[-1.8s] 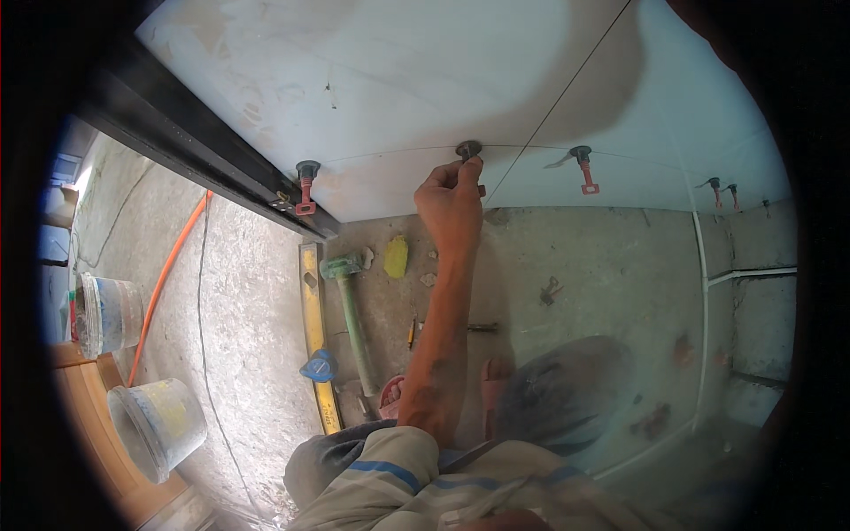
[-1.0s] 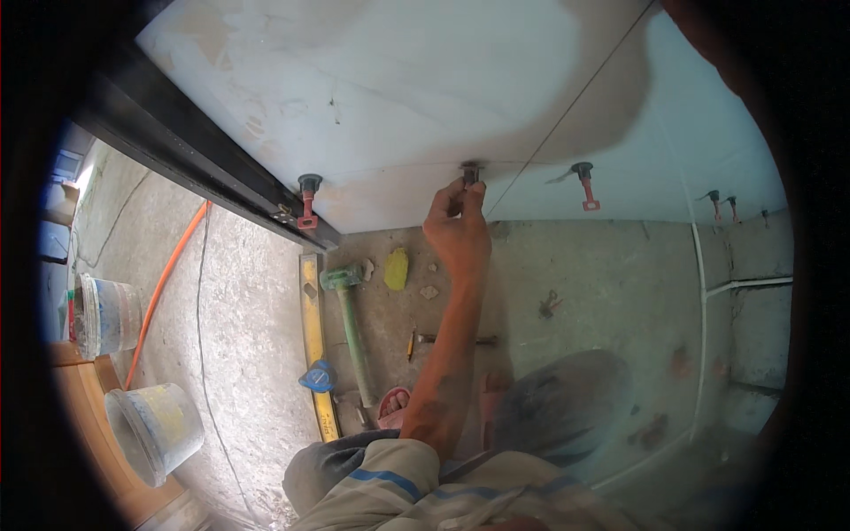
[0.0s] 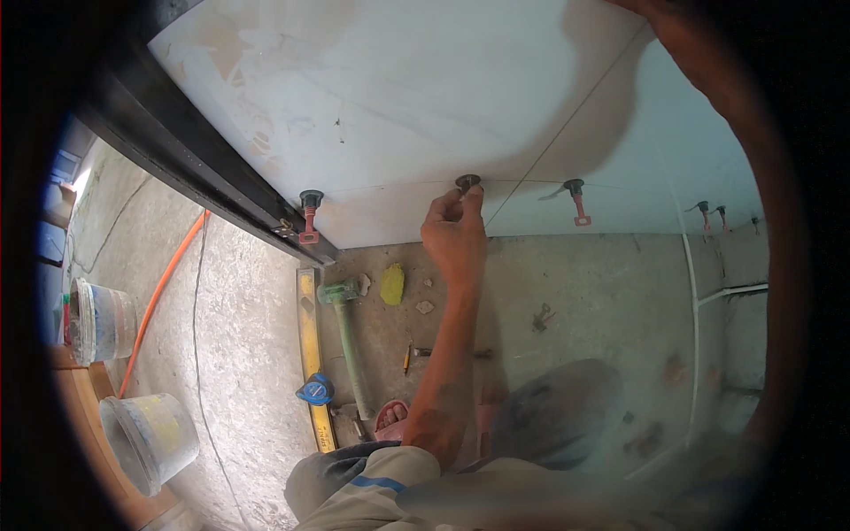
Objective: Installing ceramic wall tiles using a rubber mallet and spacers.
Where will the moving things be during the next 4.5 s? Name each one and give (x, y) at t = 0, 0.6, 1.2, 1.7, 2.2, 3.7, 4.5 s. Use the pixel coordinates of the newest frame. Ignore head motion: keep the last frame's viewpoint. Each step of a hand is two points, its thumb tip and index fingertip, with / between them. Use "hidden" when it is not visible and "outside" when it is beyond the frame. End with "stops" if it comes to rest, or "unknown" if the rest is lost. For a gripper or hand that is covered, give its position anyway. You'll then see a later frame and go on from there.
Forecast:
green rubber mallet: (347, 329) (343, 321) (255, 319) (108, 122) (142, 98) (336, 14) outside
left hand: (474, 192)/(467, 201) (366, 347)/(341, 346) (219, 346)/(184, 332) unknown
right hand: outside/(623, 1) (506, 14)/(619, 21) (400, 53)/(566, 52) (383, 79)/(562, 51) (383, 73)/(558, 45) (543, 141)/(569, 80) (548, 101)/(627, 58)

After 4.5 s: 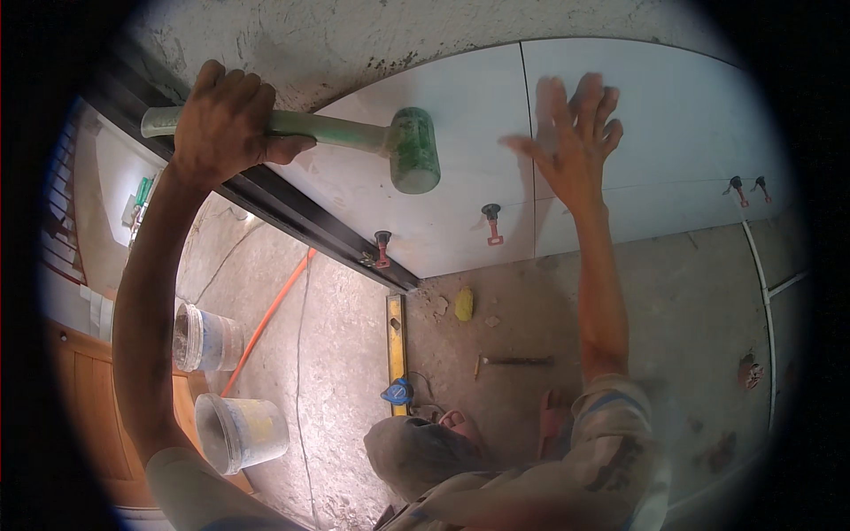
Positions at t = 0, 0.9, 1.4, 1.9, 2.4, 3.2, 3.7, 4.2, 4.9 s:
green rubber mallet: (337, 131) (352, 161) (330, 147) (357, 131) (331, 169) (440, 142) (422, 156) (366, 213) (315, 162)
left hand: (304, 146)/(251, 116) (317, 163)/(263, 129) (297, 152)/(243, 131) (324, 136)/(275, 91) (303, 178)/(236, 139) (396, 145)/(352, 90) (404, 174)/(370, 126) (338, 225)/(281, 166) (287, 172)/(235, 143)
right hand: (512, 137)/(548, 80) (519, 101)/(587, 56) (442, 158)/(516, 139) (465, 150)/(542, 142) (524, 165)/(572, 151) (532, 172)/(570, 140) (521, 186)/(574, 140) (525, 197)/(564, 142) (531, 160)/(519, 83)

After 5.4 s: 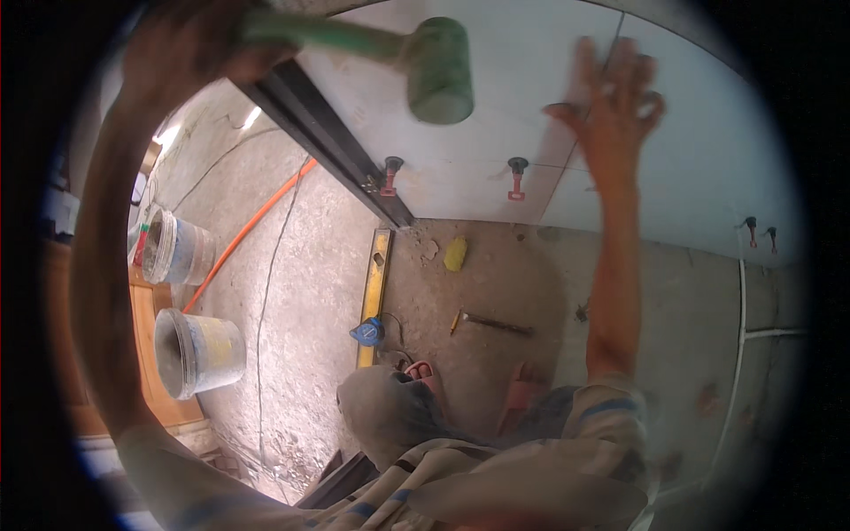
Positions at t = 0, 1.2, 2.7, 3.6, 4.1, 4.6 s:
green rubber mallet: (343, 38) (238, 220) (307, 94) (291, 75) (286, 64) (314, 118)
left hand: (262, 61)/(224, 17) (230, 246)/(198, 257) (282, 99)/(271, 48) (244, 92)/(204, 48) (255, 62)/(208, 34) (283, 107)/(243, 60)
right hand: (546, 107)/(584, 44) (428, 160)/(393, 113) (425, 156)/(413, 103) (422, 157)/(412, 101) (415, 152)/(480, 143) (417, 160)/(473, 156)

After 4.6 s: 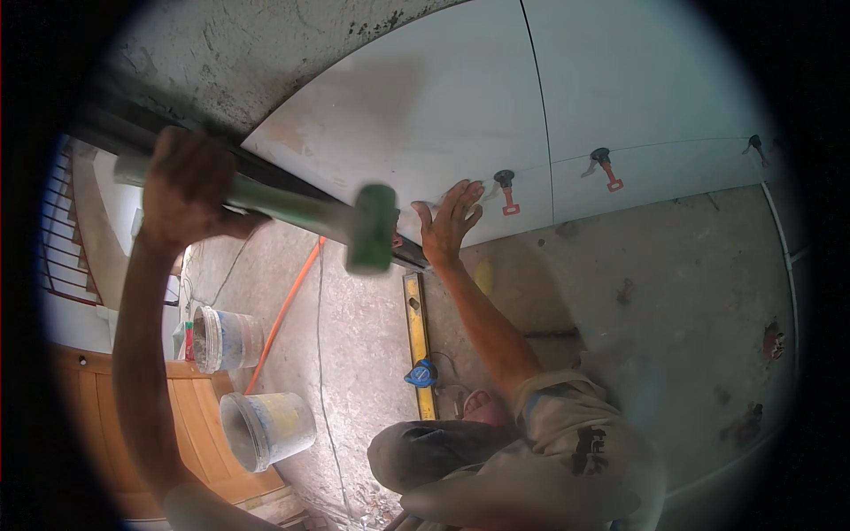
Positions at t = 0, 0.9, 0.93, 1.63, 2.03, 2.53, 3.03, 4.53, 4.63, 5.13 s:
green rubber mallet: (292, 208) (293, 147) (287, 145) (240, 154) (255, 138) (280, 140) (275, 144) (334, 210) (333, 254) (317, 337)
left hand: (263, 207)/(213, 182) (274, 161)/(222, 142) (268, 161)/(216, 143) (231, 175)/(187, 153) (241, 158)/(194, 137) (254, 164)/(203, 144) (257, 173)/(197, 156) (302, 239)/(234, 225) (306, 277)/(240, 271) (306, 352)/(266, 354)
right hand: (414, 204)/(464, 182) (416, 178)/(464, 152) (420, 163)/(475, 138) (378, 165)/(463, 112) (379, 159)/(471, 110) (377, 155)/(468, 105) (412, 94)/(507, 41) (543, 174)/(548, 181) (537, 169)/(537, 187) (527, 189)/(519, 205)

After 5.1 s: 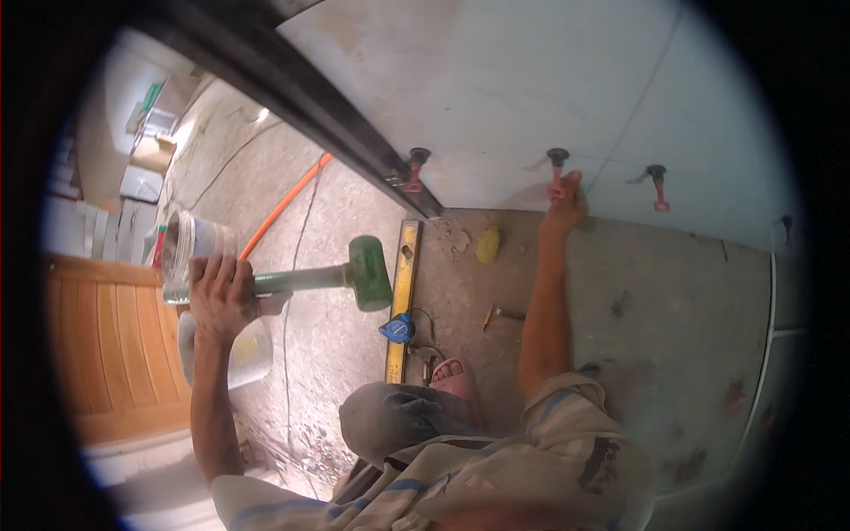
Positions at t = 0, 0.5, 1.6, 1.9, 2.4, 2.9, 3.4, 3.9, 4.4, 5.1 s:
green rubber mallet: (308, 279) (287, 295) (361, 282) (315, 164) (334, 101) (378, 262) (478, 314) stops
left hand: (288, 290)/(241, 285) (273, 310)/(227, 304) (348, 296)/(315, 291) (294, 184)/(240, 165) (274, 118)/(233, 88) (359, 274)/(322, 265) (455, 274)/(442, 276) (406, 176)/(417, 175) (451, 155)/(450, 148) (443, 148)/(435, 142)
right hand: (564, 172)/(550, 184) (439, 150)/(437, 168) (462, 146)/(464, 154) (462, 150)/(456, 151) (459, 155)/(452, 149) (491, 152)/(482, 159) (468, 157)/(464, 163) (493, 139)/(467, 138) (599, 172)/(595, 190) (597, 157)/(586, 173)

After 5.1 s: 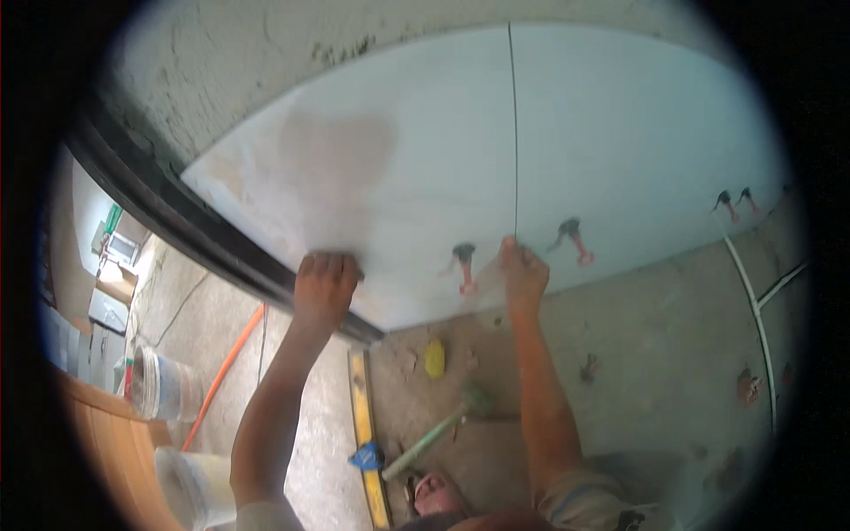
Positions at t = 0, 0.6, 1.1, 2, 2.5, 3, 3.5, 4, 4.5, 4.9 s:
green rubber mallet: (445, 426) (445, 426) (445, 426) (444, 423) (238, 350) (216, 253) (216, 248) (212, 248) (206, 252) (211, 230)
left hand: (356, 275)/(347, 270) (281, 163)/(206, 158) (368, 263)/(318, 229) (445, 437)/(437, 425) (227, 390)/(219, 362) (199, 276)/(207, 253) (196, 258)/(200, 253) (212, 269)/(213, 266) (211, 255)/(216, 255) (199, 231)/(201, 232)
right hand: (509, 238)/(504, 257) (384, 61)/(486, 20) (436, 158)/(497, 101) (354, 215)/(482, 147) (343, 221)/(449, 233) (371, 213)/(436, 260) stops

